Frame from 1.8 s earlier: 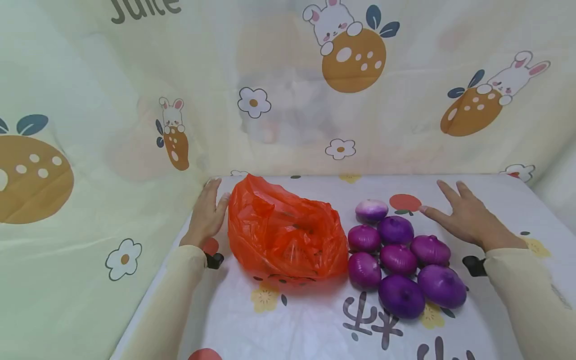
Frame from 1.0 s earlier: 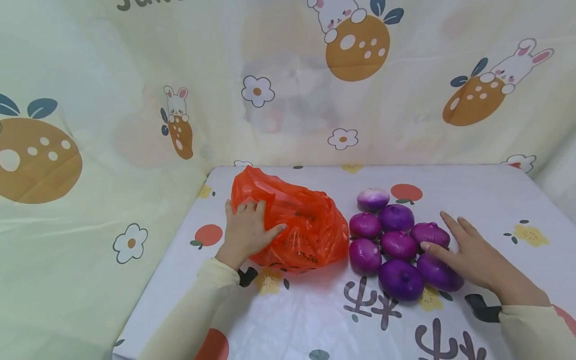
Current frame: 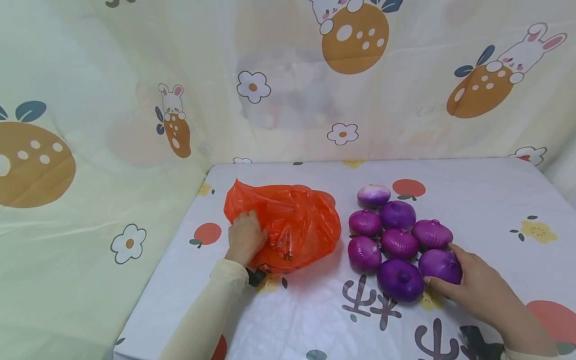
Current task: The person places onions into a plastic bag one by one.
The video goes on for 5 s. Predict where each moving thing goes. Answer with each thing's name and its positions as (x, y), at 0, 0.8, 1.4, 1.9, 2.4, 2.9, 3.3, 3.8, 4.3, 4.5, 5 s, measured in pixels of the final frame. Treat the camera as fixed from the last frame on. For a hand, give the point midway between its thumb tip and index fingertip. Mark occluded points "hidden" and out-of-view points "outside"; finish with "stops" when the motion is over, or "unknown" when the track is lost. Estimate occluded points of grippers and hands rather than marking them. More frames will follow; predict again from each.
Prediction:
violet onion: (440, 268) (444, 255) (408, 227) (388, 213) (369, 203) (349, 206) (331, 216) (314, 227) (308, 236) (309, 235) (316, 231)
left hand: (269, 224) (262, 214) (260, 213) (259, 212) (260, 212) (259, 211) (259, 212) (259, 212) (258, 212) (256, 213) (253, 215)
right hand: (441, 258) (444, 247) (408, 221) (387, 209) (368, 201) (348, 203) (330, 212) (313, 226) (308, 232) (309, 231) (318, 227)

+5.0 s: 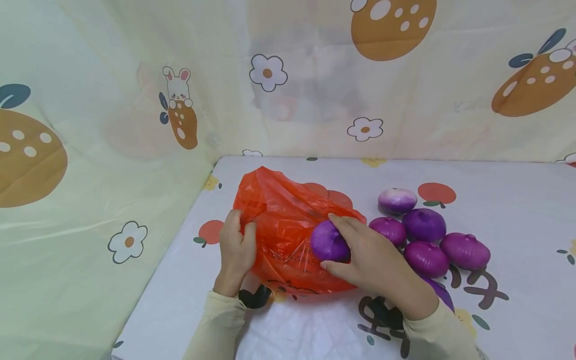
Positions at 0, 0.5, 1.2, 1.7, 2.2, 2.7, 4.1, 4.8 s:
left hand: (263, 217) (266, 216) (264, 223) (258, 232) (263, 229) stops
right hand: (335, 237) (336, 237) (335, 239) (335, 239) (333, 240) (337, 238) (454, 215) (461, 238)

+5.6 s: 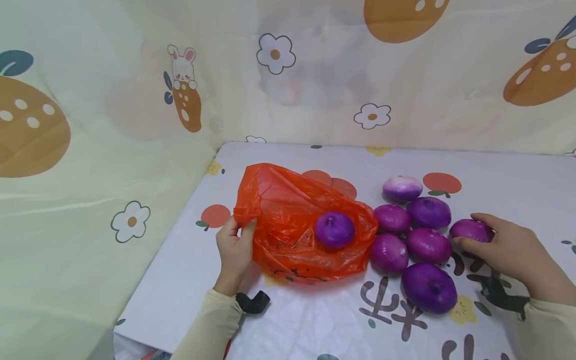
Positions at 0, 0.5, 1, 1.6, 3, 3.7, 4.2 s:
magenta onion: (471, 234) (471, 232) (471, 231) (476, 225) (478, 213) (458, 197) (421, 180)
right hand: (470, 227) (470, 225) (469, 226) (474, 221) (477, 204) (453, 189) (418, 176)

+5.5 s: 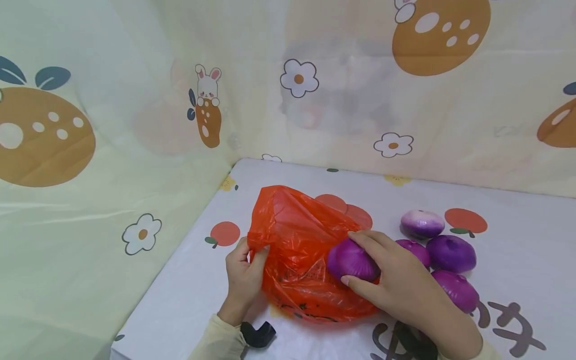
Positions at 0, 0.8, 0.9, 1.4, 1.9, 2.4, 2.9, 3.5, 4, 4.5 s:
magenta onion: (353, 262) (342, 272) (342, 272) (310, 286) stops
right hand: (352, 254) (336, 269) (336, 269) (337, 267) (339, 268) (349, 259) (396, 239) (444, 250) (446, 271) (439, 278)

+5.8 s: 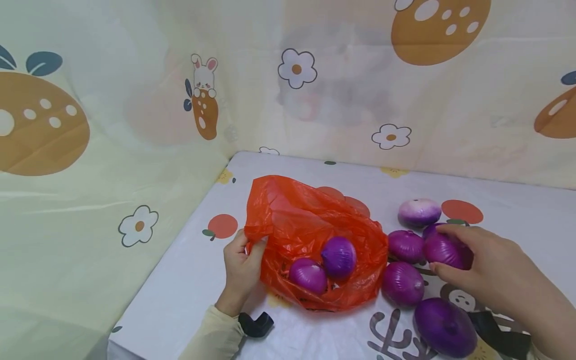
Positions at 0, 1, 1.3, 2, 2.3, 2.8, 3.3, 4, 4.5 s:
magenta onion: (447, 251) (418, 237) (407, 236) (384, 235) (376, 238) (361, 246) (345, 255) (338, 259) (328, 252)
right hand: (438, 247) (409, 232) (400, 232) (375, 231) (369, 234) (353, 242) (342, 250) (333, 256) (332, 252)

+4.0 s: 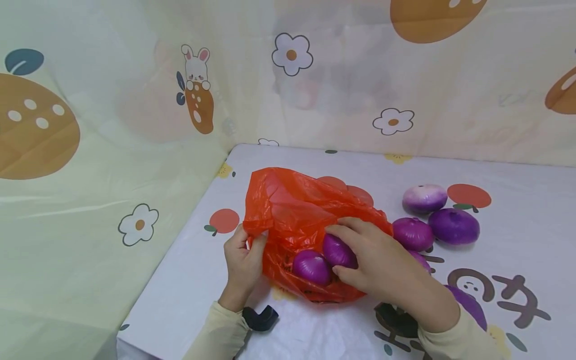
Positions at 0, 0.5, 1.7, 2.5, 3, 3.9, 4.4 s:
magenta onion: (341, 250) (331, 244) (289, 223) stops
dark purple onion: (468, 307) (468, 307) (468, 307) (468, 307) (468, 307) (443, 312) (440, 292)
right hand: (336, 247) (335, 243) (340, 242) (433, 260) (440, 281) (441, 289) (443, 267)

